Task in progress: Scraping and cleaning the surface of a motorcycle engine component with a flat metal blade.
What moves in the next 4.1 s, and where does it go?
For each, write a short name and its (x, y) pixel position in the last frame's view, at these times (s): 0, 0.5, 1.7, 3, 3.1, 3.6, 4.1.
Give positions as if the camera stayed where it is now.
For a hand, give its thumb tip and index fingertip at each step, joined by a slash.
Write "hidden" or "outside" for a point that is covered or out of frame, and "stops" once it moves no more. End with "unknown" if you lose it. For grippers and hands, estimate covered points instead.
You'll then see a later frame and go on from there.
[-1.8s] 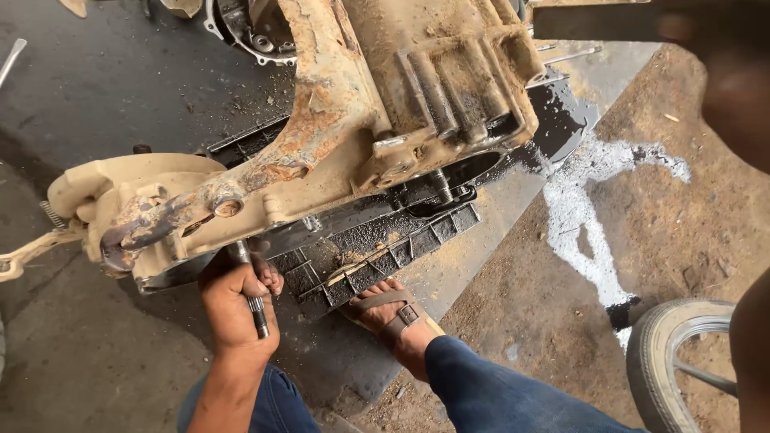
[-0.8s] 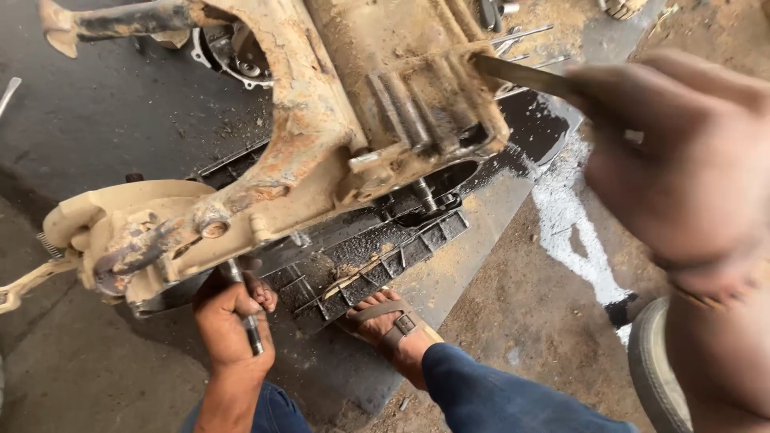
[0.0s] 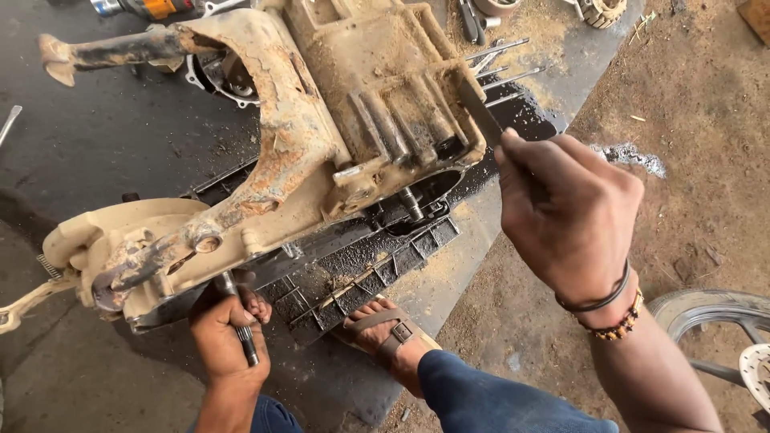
flat metal blade: (484, 118) (498, 114) (531, 146) (498, 97) (498, 96) (490, 175) (479, 173)
left hand: (242, 308)/(249, 280) (228, 310)/(236, 277) (231, 314)/(242, 283) (228, 315)/(233, 298) (229, 314)/(234, 294) (231, 310)/(242, 277) (231, 311)/(242, 277)
right hand: (506, 139)/(513, 136) (534, 149)/(533, 143) (550, 194)/(548, 177) (507, 143)/(510, 129) (517, 141)/(522, 123) (524, 188)/(527, 180) (505, 182)/(503, 178)

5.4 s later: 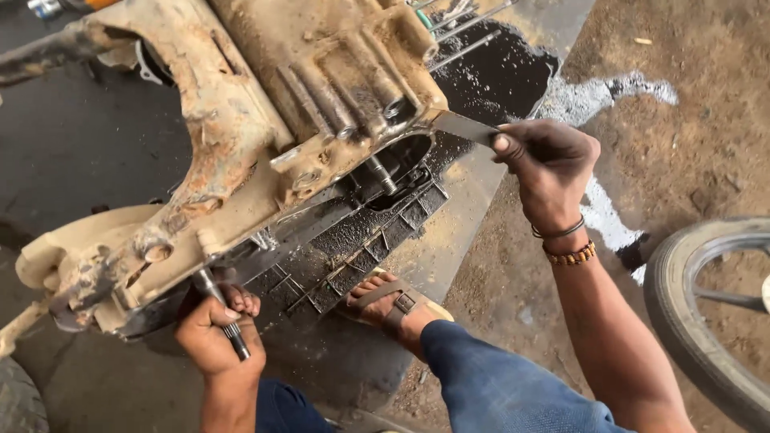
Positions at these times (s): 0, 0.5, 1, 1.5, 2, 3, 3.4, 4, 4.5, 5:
flat metal blade: (467, 129) (475, 127) (472, 124) (467, 128) (472, 123) (496, 110) (434, 172) (365, 224) (312, 287) (289, 329)
left hand: (225, 309)/(233, 276) (225, 310)/(235, 277) (225, 308)/(233, 275) (224, 308)/(235, 275) (228, 309)/(234, 277) (212, 312)/(218, 285) (215, 308)/(224, 280) (220, 306)/(220, 281) (239, 286)/(245, 289) (217, 288)/(233, 290)
right hand: (497, 139)/(502, 133) (509, 128)/(514, 122) (507, 130)/(516, 124) (492, 133)/(497, 128) (498, 134)/(503, 129) (511, 138)/(516, 139) (453, 201)/(455, 190) (395, 246)/(391, 235) (341, 294)/(340, 280) (321, 326)/(311, 314)

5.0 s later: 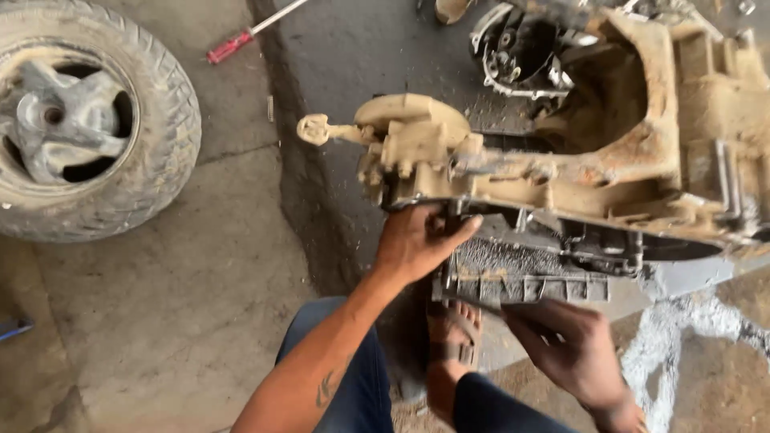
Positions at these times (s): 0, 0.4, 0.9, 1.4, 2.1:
flat metal blade: (479, 304) (555, 113) hidden hidden outside
left hand: (478, 236)/(456, 238) (493, 130)/(460, 130) outside outside outside

